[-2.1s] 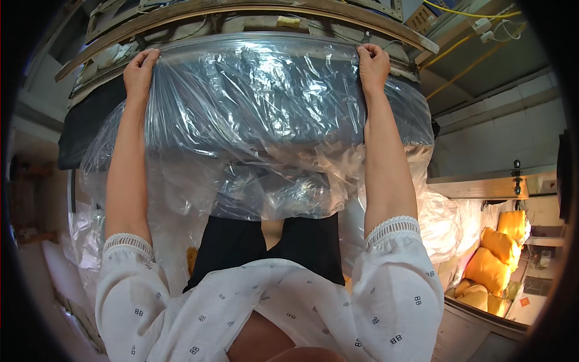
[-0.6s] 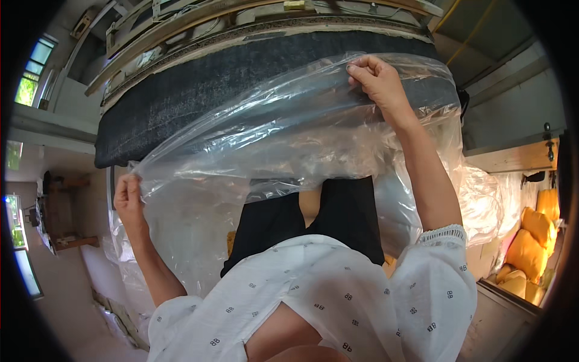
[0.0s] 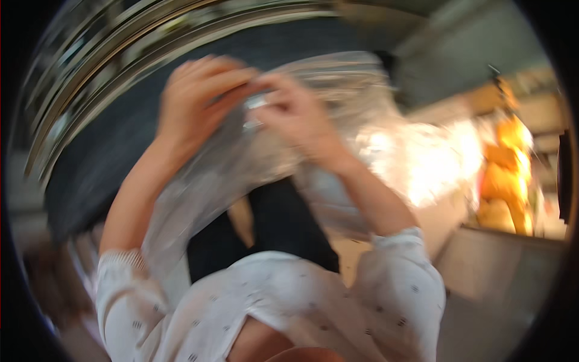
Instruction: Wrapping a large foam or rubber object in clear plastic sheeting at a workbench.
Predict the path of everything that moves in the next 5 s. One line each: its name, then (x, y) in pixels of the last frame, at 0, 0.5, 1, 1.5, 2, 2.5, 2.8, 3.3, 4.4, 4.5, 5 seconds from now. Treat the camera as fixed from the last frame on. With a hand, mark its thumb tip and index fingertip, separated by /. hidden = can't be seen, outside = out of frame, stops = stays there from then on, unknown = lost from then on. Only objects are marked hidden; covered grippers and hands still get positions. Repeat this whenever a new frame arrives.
clear plastic sheet: (253, 145) (306, 149) (266, 170) (253, 154) (222, 160) (191, 169) (190, 155) (139, 201) (188, 214) (202, 215) (234, 162)
left hand: (243, 93)/(252, 77) (193, 90)/(198, 79) (45, 196)/(43, 191) (59, 226)/(60, 227) (42, 233)/(42, 238) (44, 201)/(46, 202) (46, 185)/(47, 186) (41, 196)/(42, 196) (43, 194)/(44, 194) (41, 195)/(41, 195) (42, 214)/(42, 215)
right hand: (256, 114)/(256, 92) (264, 85)/(271, 75) (403, 148)/(403, 147) (363, 17)/(364, 14) (338, 38)/(345, 32) (134, 213)/(111, 208) outside (131, 243)/(113, 229) (432, 177)/(423, 165) (459, 173)/(456, 160) (386, 75)/(397, 56)

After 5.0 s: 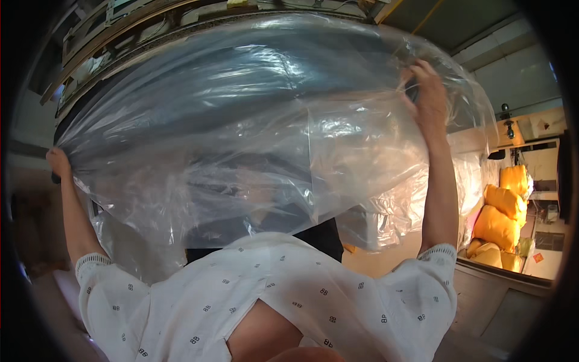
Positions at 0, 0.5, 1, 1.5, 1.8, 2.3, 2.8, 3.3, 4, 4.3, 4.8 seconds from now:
clear plastic sheet: (262, 136) (250, 159) (242, 149) (225, 148) (206, 135) (214, 123) (214, 119) (221, 110) (250, 125) (269, 128) (229, 135)
left hand: (53, 148)/(51, 149) (50, 163)/(47, 164) (41, 172)/(42, 173) (44, 208)/(44, 204) (52, 138)/(53, 140) (58, 114)/(57, 115) (59, 111)/(57, 117) (58, 118)/(57, 123) (207, 41)/(198, 37) (230, 61)/(222, 63) (107, 158)/(107, 161)
right hand: (407, 88)/(419, 73) (372, 57)/(380, 51) (367, 67)/(371, 68) (376, 42)/(375, 41) (388, 30)/(390, 31) (371, 20)/(374, 24) (376, 21)/(390, 27) (390, 17)/(393, 27) (386, 54)/(382, 60) (358, 67)/(370, 51) (326, 80)/(331, 53)

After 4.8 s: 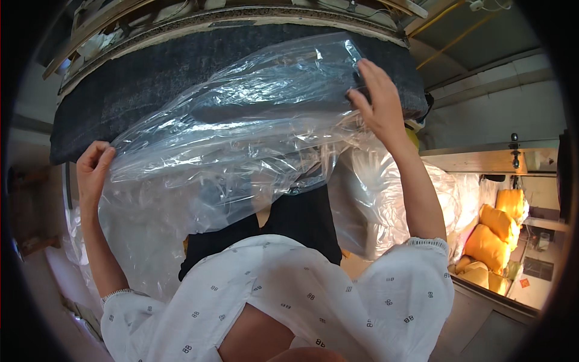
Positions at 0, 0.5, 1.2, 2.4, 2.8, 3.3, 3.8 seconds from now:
clear plastic sheet: (249, 140) (244, 137) (241, 149) (219, 115) (226, 104) (229, 101) (228, 123)
left hand: (110, 150)/(110, 153) (115, 149)/(114, 150) (116, 169)/(114, 168) (104, 69)/(106, 71) (127, 38)/(122, 43) (116, 44)/(110, 58) (99, 88)/(98, 88)
right hand: (353, 93)/(362, 66) (357, 52)/(360, 52) (343, 56)/(345, 55) (348, 22)/(351, 23) (352, 21)/(359, 24) (367, 16)/(376, 25) (349, 42)/(349, 44)

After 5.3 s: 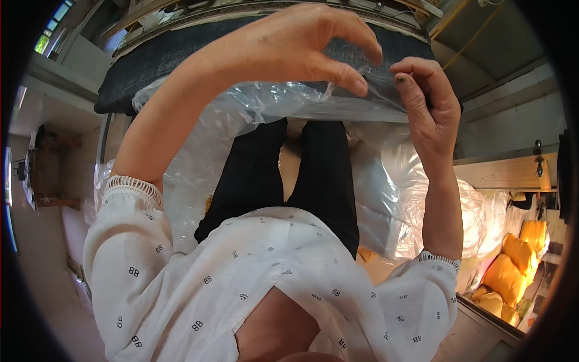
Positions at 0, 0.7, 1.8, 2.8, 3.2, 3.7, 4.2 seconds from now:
clear plastic sheet: (271, 104) (283, 111) (326, 113) (322, 103) (307, 95) (288, 84) (287, 71)
left hand: (358, 104)/(372, 63) (346, 70)/(344, 56) (359, 56)/(353, 54) (315, 50)/(308, 48) (283, 38)/(282, 46) (271, 20)/(267, 19) (267, 0)/(261, 3)
right hand: (397, 81)/(398, 69) (393, 65)/(402, 73) (432, 69)/(413, 70) (432, 50)/(423, 52) (416, 44)/(407, 48) (383, 23)/(382, 26) (362, 12)/(366, 15)

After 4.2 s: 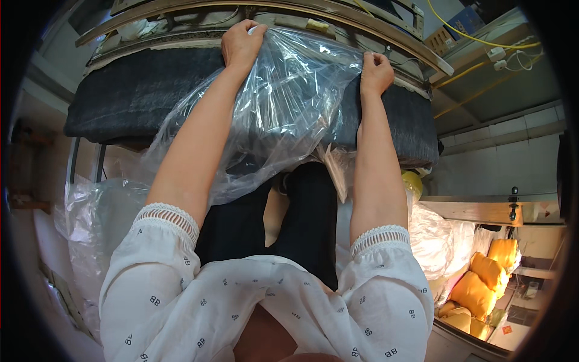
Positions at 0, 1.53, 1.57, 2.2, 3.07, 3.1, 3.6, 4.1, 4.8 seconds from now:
clear plastic sheet: (276, 113) (263, 117) (261, 116) (274, 125) (268, 169) (266, 169) (261, 179) (258, 181) (319, 213)
left hand: (265, 26)/(257, 27) (272, 202)/(270, 182) (265, 199)/(263, 182) (213, 154)/(221, 149) (379, 308)/(387, 305) (372, 323)/(380, 323) outside outside outside
right hand: (368, 53)/(371, 57) (381, 105)/(383, 109) (379, 107)/(382, 112) (393, 153)/(394, 152) (309, 228)/(307, 224) (303, 230)/(301, 226) (334, 225)/(336, 221) (343, 215)/(343, 208) (415, 283)/(416, 276)

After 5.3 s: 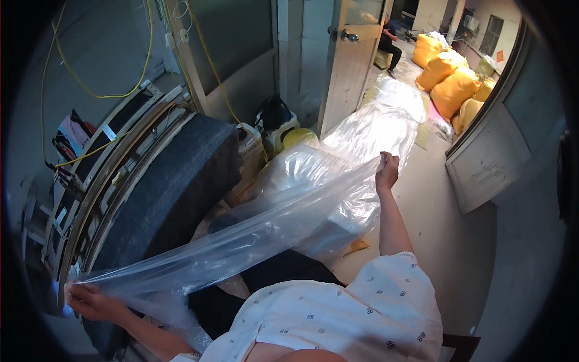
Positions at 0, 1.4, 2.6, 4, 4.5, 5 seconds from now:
clear plastic sheet: (235, 244) (172, 243) (170, 226) stops
clear plastic sheet: (326, 172) (326, 172) (324, 197) (329, 183) (328, 181) (305, 198)
left hand: (72, 288)/(70, 280) (89, 347)/(89, 349) (88, 289)/(80, 291) (278, 198)/(281, 190) (228, 203)/(227, 204) (256, 214)/(256, 215)
right hand: (384, 155)/(383, 154) (208, 123)/(212, 109) (352, 196)/(360, 185) (286, 187)/(288, 183) (445, 147)/(443, 139) (274, 203)/(267, 163)

